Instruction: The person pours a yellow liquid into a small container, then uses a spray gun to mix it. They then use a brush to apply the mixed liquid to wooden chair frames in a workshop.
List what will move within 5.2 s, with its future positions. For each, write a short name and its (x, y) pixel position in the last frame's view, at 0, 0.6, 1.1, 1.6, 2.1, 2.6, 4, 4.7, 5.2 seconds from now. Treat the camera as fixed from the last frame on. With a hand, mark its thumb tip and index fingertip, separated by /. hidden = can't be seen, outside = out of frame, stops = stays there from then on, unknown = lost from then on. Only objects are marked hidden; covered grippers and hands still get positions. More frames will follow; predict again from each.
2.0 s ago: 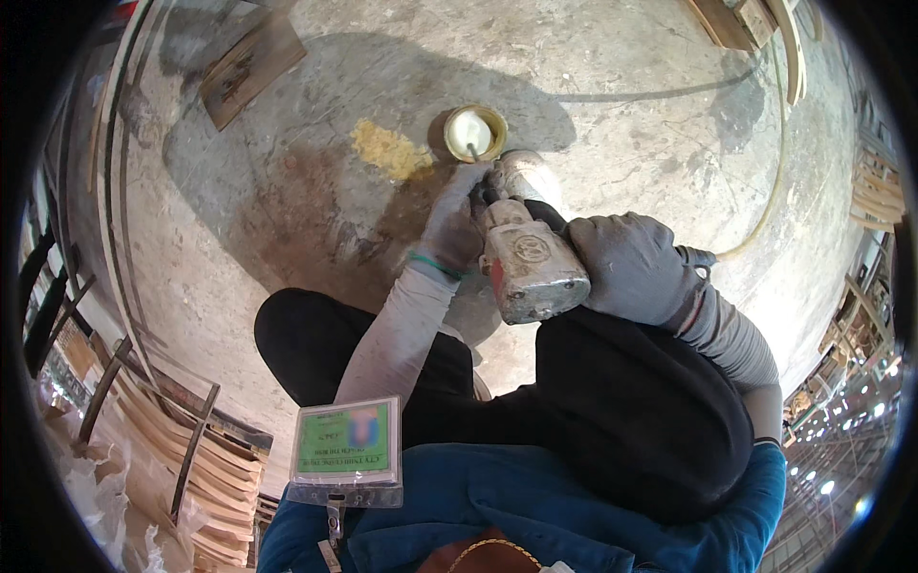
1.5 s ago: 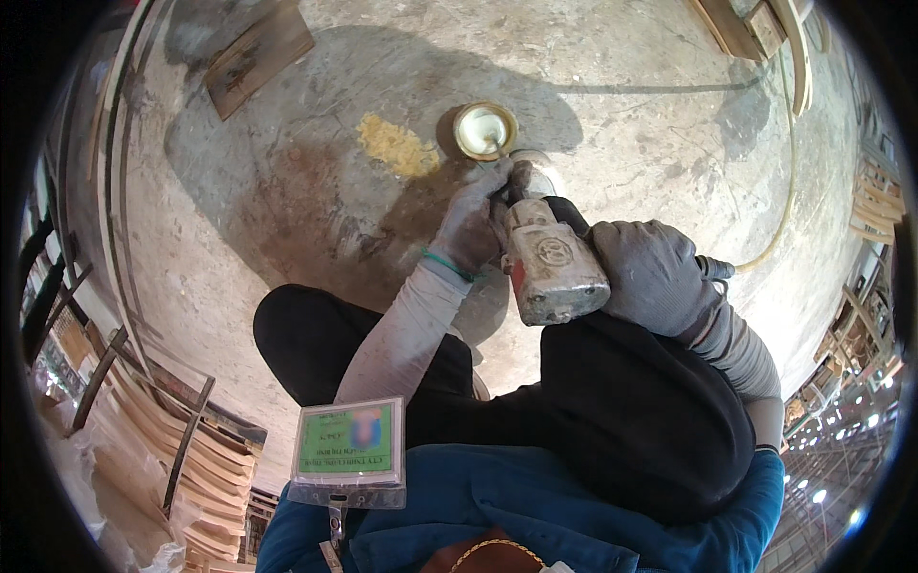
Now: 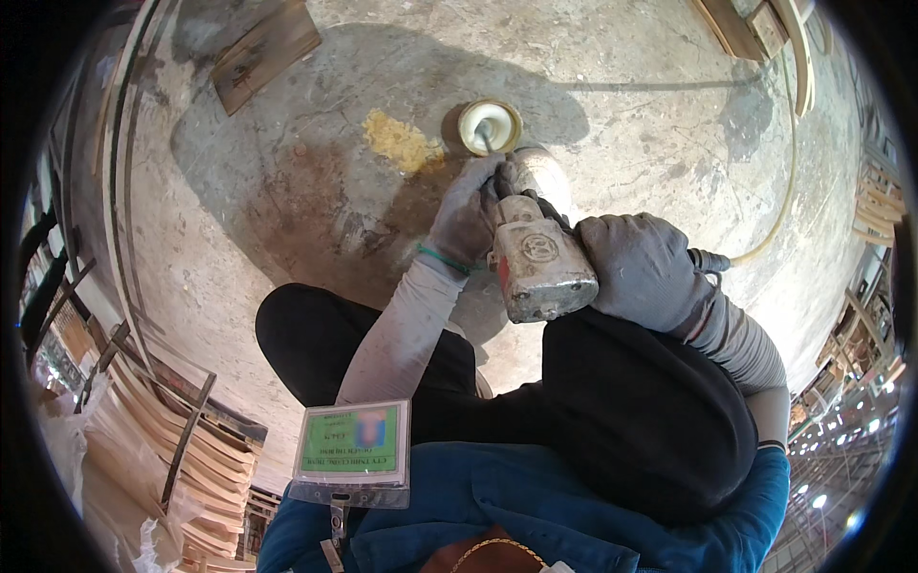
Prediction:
metal pneumatic drill: (542, 261) (539, 259) (550, 268) (537, 259) (516, 255) (496, 254) (551, 258) (609, 127) (638, 103)
metal mixing rod: (488, 143) (488, 145) (498, 147) (497, 134) (538, 145) hidden (430, 79) (278, 69) (280, 86)
left hand: (487, 163)/(503, 160) (489, 163)/(505, 166) (497, 173)/(506, 174) (492, 153)/(517, 164) (493, 161)/(515, 173) (488, 166)/(506, 178) (445, 120)/(485, 121) (315, 83)/(320, 80) (434, 162)/(438, 163)
right hand: (577, 270)/(600, 251) (576, 269)/(598, 249) (587, 273)/(611, 255) (580, 267)/(599, 248) (572, 261)/(581, 249) (563, 260)/(570, 246) (593, 280)/(597, 212) (628, 148)/(635, 122) (565, 149)/(560, 134)

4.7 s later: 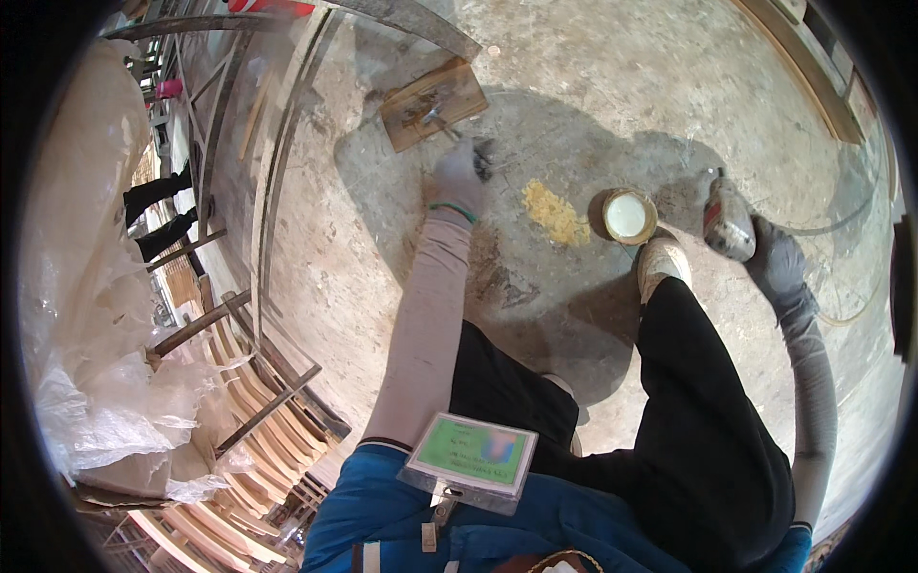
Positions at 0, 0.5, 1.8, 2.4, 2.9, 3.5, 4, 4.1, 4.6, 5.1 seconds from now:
metal pneumatic drill: (729, 222) (753, 188) stops
small round glue cup: (627, 216) (627, 216) (616, 207) (667, 259) hidden hidden hidden hidden hidden hidden
left hand: (478, 148)/(482, 144) (576, 238)/(579, 238) (612, 244)/(618, 237) (614, 308)/(624, 288) outside unknown
right hand: (743, 244)/(750, 218) (690, 240)/(687, 224) (666, 273)/(658, 278) (726, 260)/(723, 247) (759, 490)/(749, 498) unknown

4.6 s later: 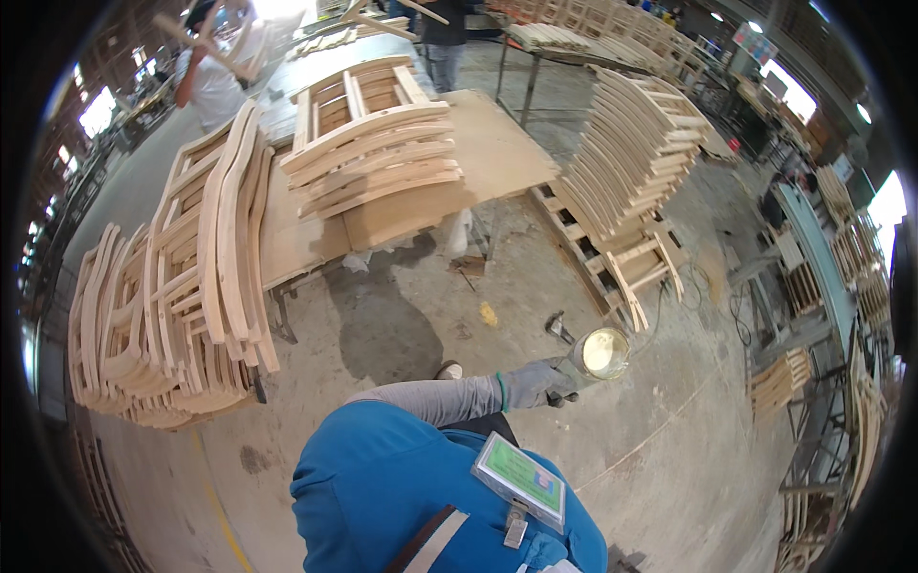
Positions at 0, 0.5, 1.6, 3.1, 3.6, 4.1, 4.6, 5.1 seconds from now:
small round glue cup: (602, 352) (649, 429) (725, 513) outside outside outside outside (259, 561)
flat metal scraper: (571, 368) (615, 439) (716, 509) hidden outside outside hidden hidden
thin glue brush: hidden hidden hidden hidden hidden (732, 552) (621, 532) (425, 440)
left hand: (572, 383)/(580, 371) (619, 450)/(626, 438) (715, 511)/(713, 511) outside outside outside outside outside/(257, 572)
right hand: (565, 485)/(555, 490) (545, 544)/(534, 545) outside unknown

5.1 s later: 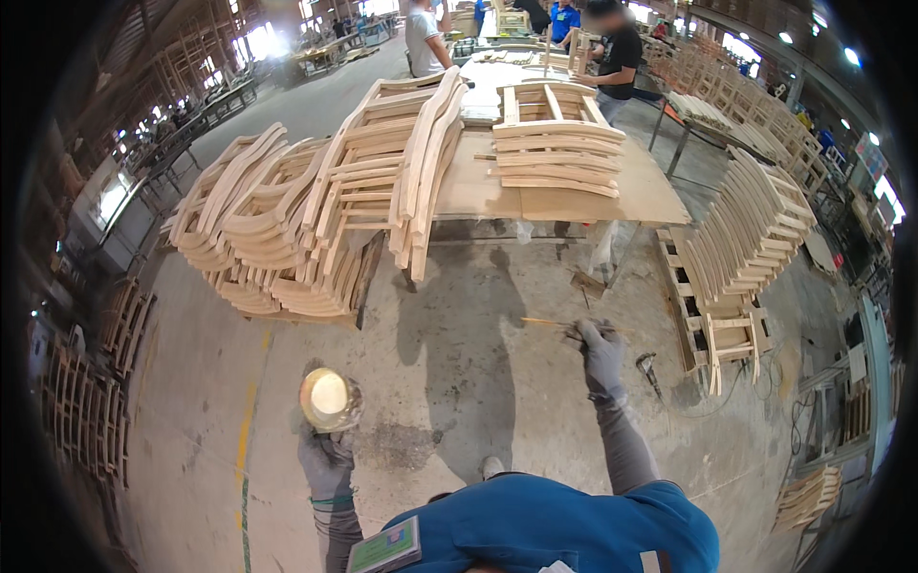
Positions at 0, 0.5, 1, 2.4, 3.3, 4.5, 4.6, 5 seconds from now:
small round glue cup: (330, 397) (263, 345) (252, 251) (321, 157) (339, 154) (349, 170) (347, 167) (346, 163)
flat metal scraper: hidden hidden hidden (305, 146) (322, 148) (345, 153) (339, 152) (340, 148)
thin glue brush: (568, 325) (472, 255) (430, 209) (414, 138) (352, 149) (347, 132) (354, 131) (345, 130)
left hand: (301, 424)/(316, 409) (254, 367)/(259, 353) (237, 255)/(250, 246) (303, 151)/(327, 145) (323, 149)/(343, 144) (342, 158)/(359, 157) (335, 156)/(356, 156) (335, 154)/(354, 154)
right hand: (580, 324)/(577, 323) (473, 256)/(474, 251) (436, 206)/(439, 207) (417, 135)/(421, 132) (350, 151)/(355, 144) (340, 139)/(341, 135) (347, 139)/(349, 135) (337, 139)/(339, 135)

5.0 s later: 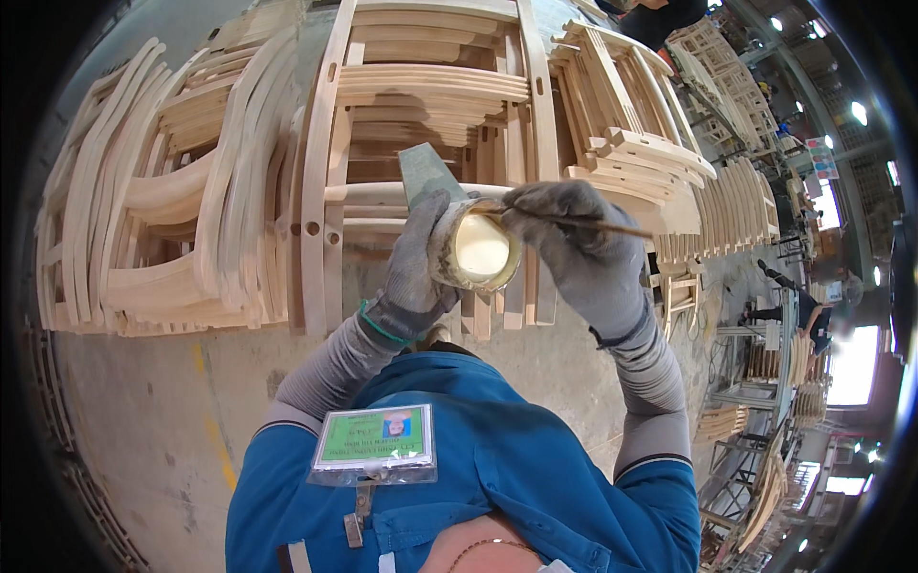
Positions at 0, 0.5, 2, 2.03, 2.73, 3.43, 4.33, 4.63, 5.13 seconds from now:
small round glue cup: (476, 246) (465, 251) (448, 262) (449, 258) (475, 245) (453, 241) (419, 245) (400, 250) (357, 266)
flat metal scraper: (427, 175) (439, 178) (398, 192) (398, 189) (417, 175) (398, 183) (358, 192) (336, 200) (280, 227)
thin glue brush: (562, 221) (559, 262) (569, 260) (581, 258) (592, 258) (606, 243) (603, 225) (605, 223) (474, 262)
left hand: (432, 208)/(472, 199) (473, 265)/(468, 204) (455, 267)/(431, 206) (458, 270)/(432, 208) (478, 247)/(461, 197) (400, 206)/(450, 198) (362, 217)/(409, 201) (338, 226)/(386, 207) (326, 259)/(328, 225)
right hand: (517, 228)/(527, 217) (529, 282)/(541, 259) (569, 275)/(574, 266) (576, 276)/(580, 267) (600, 263)/(605, 246) (636, 238)/(629, 237) (588, 212)/(591, 225) (591, 212)/(594, 225) (467, 270)/(476, 253)

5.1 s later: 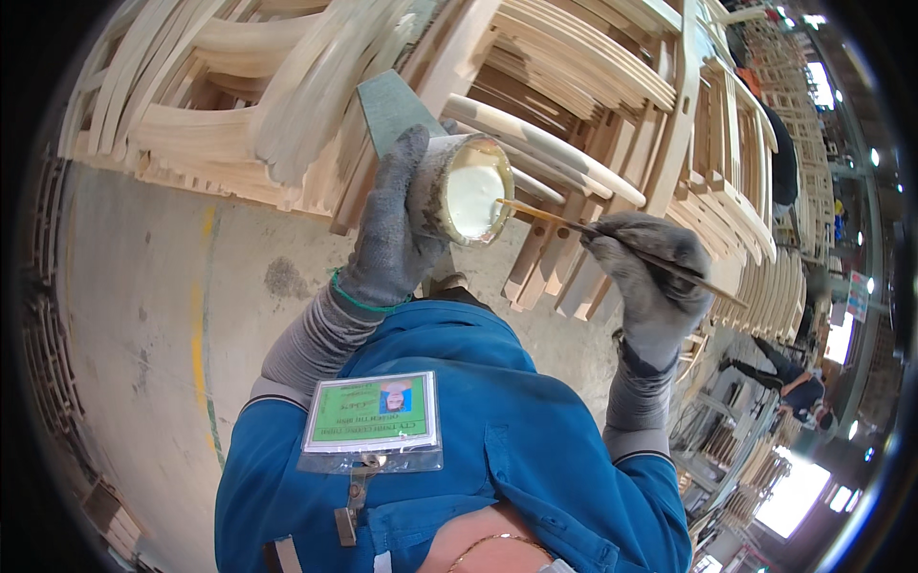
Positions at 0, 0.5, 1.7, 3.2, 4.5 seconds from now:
small round glue cup: (466, 191) (403, 196) (322, 194) (368, 117) (348, 116)
flat metal scraper: (394, 110) (337, 132) (259, 154) (306, 71) (287, 74)
thin glue brush: (620, 248) (515, 174) (446, 89) outside outside
left hand: (439, 168)/(447, 133) (339, 163)/(401, 141) (278, 183)/(299, 156) (304, 92)/(361, 72) (287, 97)/(338, 78)
right hand: (608, 252)/(628, 240) (555, 162)/(533, 157) (416, 106)/(422, 100) outside outside

